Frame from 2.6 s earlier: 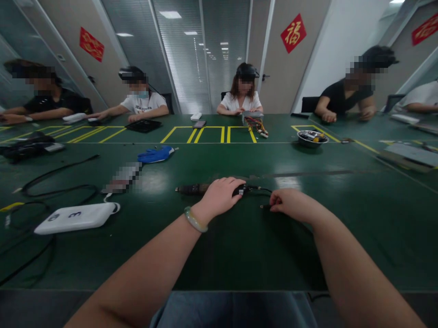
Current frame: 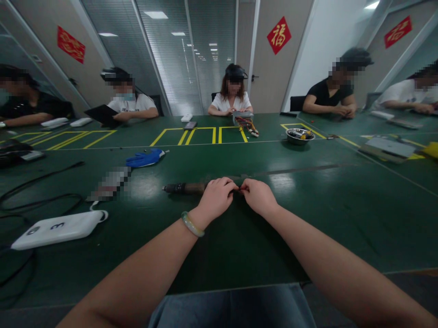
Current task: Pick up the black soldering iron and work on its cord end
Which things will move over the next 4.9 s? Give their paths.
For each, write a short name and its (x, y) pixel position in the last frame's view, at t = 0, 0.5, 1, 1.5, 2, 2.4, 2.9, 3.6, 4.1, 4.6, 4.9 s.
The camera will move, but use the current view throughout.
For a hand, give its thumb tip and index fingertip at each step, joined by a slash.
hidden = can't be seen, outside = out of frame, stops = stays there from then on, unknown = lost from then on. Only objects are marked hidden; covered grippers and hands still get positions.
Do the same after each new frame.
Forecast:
black soldering iron with cord: (201, 189) (201, 189) (230, 182) (335, 182) (331, 185) (325, 181) (300, 172) (207, 187) stops
left hand: (231, 193)/(238, 189) (231, 193)/(238, 189) (236, 201)/(245, 200) (241, 208)/(251, 210) (241, 209)/(249, 210) (242, 209)/(249, 209) (245, 204)/(255, 201) (236, 194)/(239, 177) (235, 195)/(241, 186) stops
right hand: (243, 190)/(242, 191) (241, 188)/(238, 186) (265, 182)/(264, 180) (387, 213)/(389, 213) (382, 225)/(388, 224) (336, 186)/(348, 187) (319, 170)/(316, 175) (257, 192)/(258, 187) (263, 179)/(264, 180) (251, 192)/(252, 192) (249, 191)/(250, 191)

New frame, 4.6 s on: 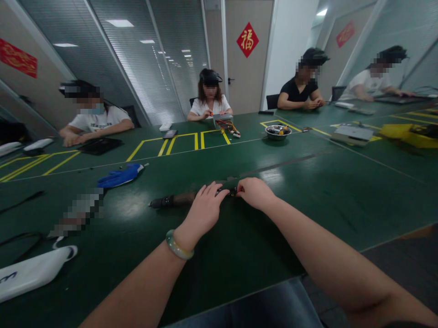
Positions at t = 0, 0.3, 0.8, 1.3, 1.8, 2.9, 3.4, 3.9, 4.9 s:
black soldering iron with cord: (190, 198) (190, 198) (189, 198) (189, 198) (189, 198) (319, 177) (316, 170) (223, 177) (187, 202)
left hand: (218, 199)/(229, 191) (219, 199)/(229, 191) (219, 199)/(229, 191) (219, 199)/(229, 192) (220, 201)/(231, 193) (229, 214)/(240, 215) (229, 214)/(241, 216) (225, 202)/(234, 186) (222, 203)/(226, 198)
right hand: (238, 194)/(239, 194) (235, 194)/(237, 193) (237, 193)/(237, 192) (235, 190)/(234, 186) (234, 188)/(233, 189) (370, 188)/(374, 185) (339, 169)/(340, 171) (240, 173)/(240, 173) (245, 178)/(246, 178)

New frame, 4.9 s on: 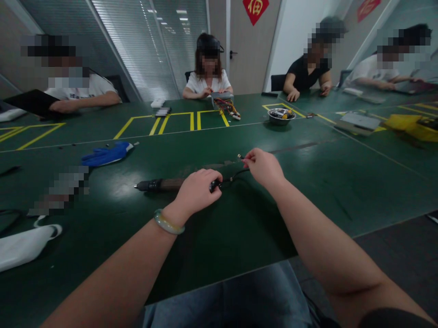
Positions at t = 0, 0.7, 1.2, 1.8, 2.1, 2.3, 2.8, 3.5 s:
right hand: (244, 162)/(245, 163) (233, 185)/(234, 183) (231, 185)/(231, 184) (232, 186)/(233, 186) (231, 187)/(231, 186) (232, 187)/(232, 186) (231, 187)/(231, 187) (231, 183)/(231, 184)

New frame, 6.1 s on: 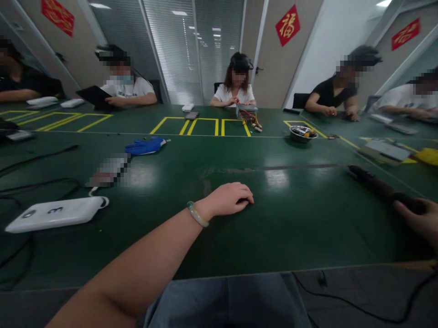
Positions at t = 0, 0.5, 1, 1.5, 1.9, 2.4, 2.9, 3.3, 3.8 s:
black soldering iron with cord: hidden (312, 165) (209, 174) (209, 178) stops
left hand: (248, 204)/(255, 205) (254, 206)/(260, 204) (238, 180)/(243, 162) (242, 182)/(241, 169) (240, 186)/(240, 177) (243, 189)/(245, 182) (244, 189)/(247, 186) stops

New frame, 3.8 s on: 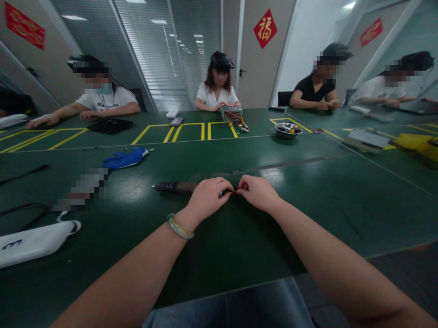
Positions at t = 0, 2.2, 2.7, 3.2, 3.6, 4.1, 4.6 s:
black soldering iron with cord: (192, 188) hidden hidden (270, 167) (198, 191) (201, 192) (195, 195)
left hand: (230, 194)/(233, 191) (232, 204)/(240, 205) (233, 204)/(241, 205) (234, 198)/(246, 188) (227, 195)/(229, 173) (232, 198)/(238, 183) (226, 200)/(230, 189)

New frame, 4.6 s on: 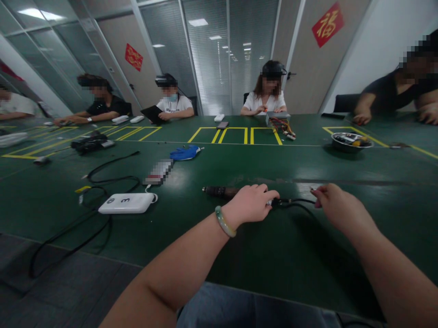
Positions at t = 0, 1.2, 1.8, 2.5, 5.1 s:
left hand: (273, 206)/(279, 196) (280, 205)/(283, 202) (280, 205)/(283, 202) (280, 206)/(280, 201) (284, 213)/(293, 213)
right hand: (312, 193)/(314, 198) (294, 206)/(292, 207) (289, 206)/(288, 207) (287, 200)/(283, 198) unknown

